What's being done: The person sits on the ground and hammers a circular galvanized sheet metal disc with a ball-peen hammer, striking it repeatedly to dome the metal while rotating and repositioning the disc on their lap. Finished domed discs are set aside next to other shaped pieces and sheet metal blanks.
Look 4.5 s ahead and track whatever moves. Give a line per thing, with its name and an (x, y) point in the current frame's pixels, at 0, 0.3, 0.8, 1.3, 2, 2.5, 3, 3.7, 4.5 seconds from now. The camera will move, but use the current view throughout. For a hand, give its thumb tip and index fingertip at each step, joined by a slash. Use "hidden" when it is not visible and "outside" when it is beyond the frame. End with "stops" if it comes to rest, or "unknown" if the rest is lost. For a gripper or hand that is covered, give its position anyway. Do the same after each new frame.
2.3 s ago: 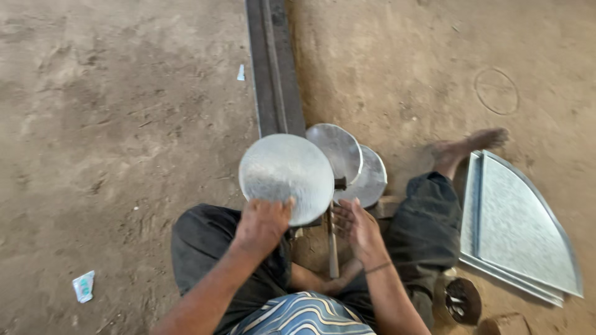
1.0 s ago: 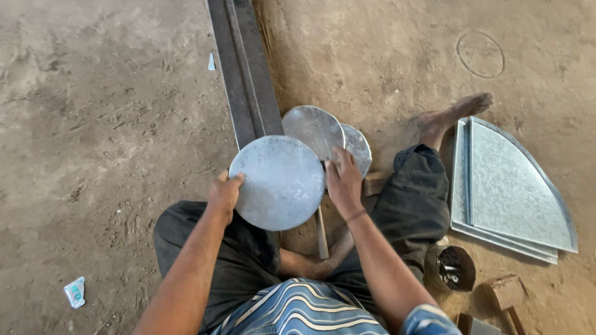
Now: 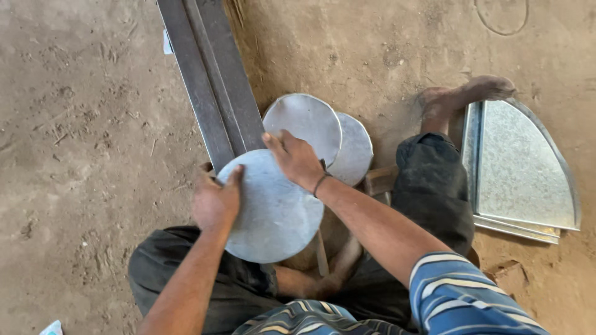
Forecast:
round galvanized sheet metal disc: (270, 206) (262, 214) (265, 214) (251, 214) (251, 216) (245, 213) (246, 219) (246, 216) (244, 213)
left hand: (239, 169)/(209, 167) (229, 179)/(217, 198) (230, 180)/(220, 192) (228, 156)/(210, 161) (222, 166)/(218, 173) (185, 197)/(188, 202) (184, 206)/(184, 211) (192, 210)/(193, 198) (205, 210)/(193, 190)
right hand: (266, 139)/(281, 155) (254, 150)/(278, 170) (261, 141)/(276, 160) (268, 141)/(279, 157) (298, 140)/(285, 144) (325, 225)/(319, 233) (319, 228)/(318, 235) (316, 232)/(318, 236) (313, 233)/(320, 237)

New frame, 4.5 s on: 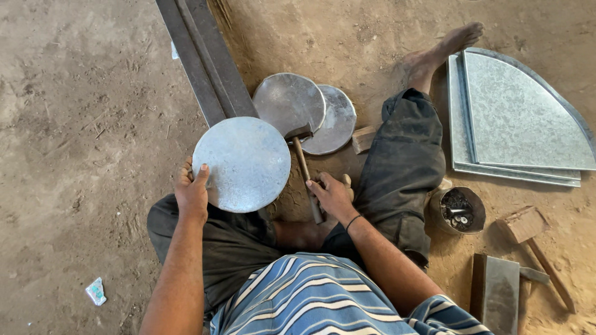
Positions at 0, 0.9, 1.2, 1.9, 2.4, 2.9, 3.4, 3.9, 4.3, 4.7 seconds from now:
left hand: (206, 158)/(198, 147) (207, 160)/(197, 149) (207, 159)/(196, 150) (208, 158)/(201, 147) (206, 160)/(185, 150) (199, 161)/(176, 155) (229, 169)/(200, 151) (246, 175)/(224, 157) (268, 189)/(243, 171) (296, 202)/(273, 164)
right hand: (304, 179)/(313, 185) (303, 179)/(310, 183) (304, 179)/(309, 182) (302, 178)/(307, 179) (296, 177)/(303, 179) (286, 165)/(296, 167) (284, 172)/(295, 172) (301, 176)/(307, 175) (303, 178)/(313, 182) (304, 178)/(311, 179)

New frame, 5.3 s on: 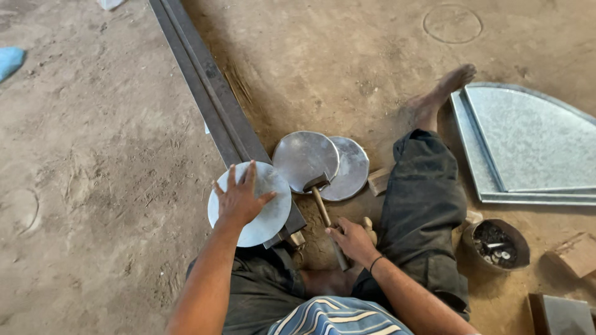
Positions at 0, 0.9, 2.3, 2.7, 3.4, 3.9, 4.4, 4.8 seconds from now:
round galvanized sheet metal disc: (250, 204) (254, 201) (275, 209) (280, 226) (288, 231) (285, 226) (268, 225) (262, 221)
left hand: (276, 192)/(252, 159) (216, 216)/(214, 231) (236, 178)/(237, 202) (246, 194)/(243, 210) (250, 205)/(255, 224) (221, 218)/(230, 222) (221, 214)/(229, 216) (216, 213)/(219, 220)
right hand: (324, 227)/(334, 230) (323, 229)/(331, 229) (273, 156)/(291, 175) (260, 176)/(283, 187) (275, 184)/(297, 196) (339, 176)/(332, 186) (337, 216)/(345, 225) (338, 217)/(345, 224)

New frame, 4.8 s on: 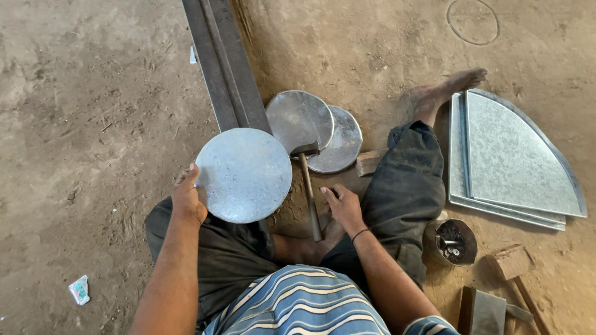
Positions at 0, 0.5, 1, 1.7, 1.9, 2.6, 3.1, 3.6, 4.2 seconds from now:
right hand: (321, 187)/(326, 195) (323, 187)/(328, 195) (323, 187)/(328, 193) (330, 181)/(329, 183) (341, 175)/(336, 179) (357, 166)/(351, 158) (352, 167)/(347, 163) (330, 180)/(331, 182) (332, 179)/(332, 182)

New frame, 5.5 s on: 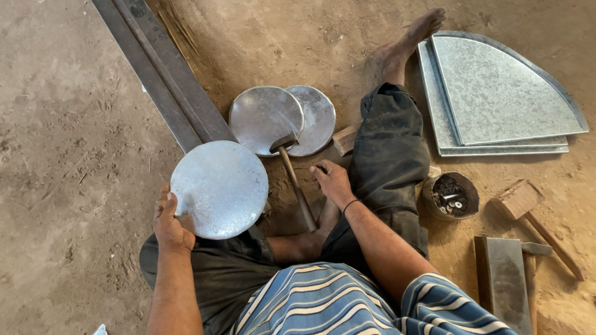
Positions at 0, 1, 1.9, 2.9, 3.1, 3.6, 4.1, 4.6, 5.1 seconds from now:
round galvanized sheet metal disc: (219, 190) (218, 187) (228, 183) (213, 181) (214, 183) (216, 184) (215, 184) (218, 182) (186, 178)
left hand: (171, 193)/(168, 182) (171, 195)/(154, 195) (235, 209)/(198, 179) (241, 190)/(228, 151) (245, 188)/(231, 153) (245, 172)/(224, 144) (244, 175)/(224, 148) (238, 224)/(259, 165) (225, 150)/(196, 124)

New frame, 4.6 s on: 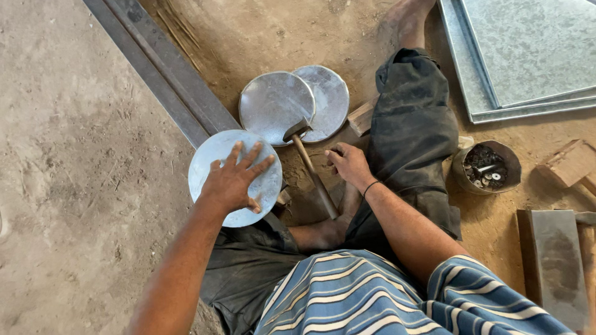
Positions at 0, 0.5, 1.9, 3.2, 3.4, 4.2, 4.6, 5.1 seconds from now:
round galvanized sheet metal disc: (235, 178) (205, 176) (230, 165) (232, 166) (232, 166) (231, 167) (232, 170) (234, 177)
metal hammer with wooden handle: (312, 171) (312, 171) (312, 171) (308, 172) (310, 170) (343, 141) (336, 161) (335, 172)
left hand: (259, 216)/(272, 156) (238, 145)/(207, 122) (267, 152)/(243, 124) (268, 156)/(245, 134) (268, 155)/(245, 134) (265, 153)/(247, 130) (260, 146)/(239, 128) (251, 141)/(217, 132)
right hand: (324, 151)/(328, 156) (325, 148)/(328, 153) (307, 182)/(314, 164) (300, 178)/(314, 174) (301, 176)/(312, 170) (346, 143)/(337, 159) (339, 155)/(333, 173) (338, 160)/(335, 182)

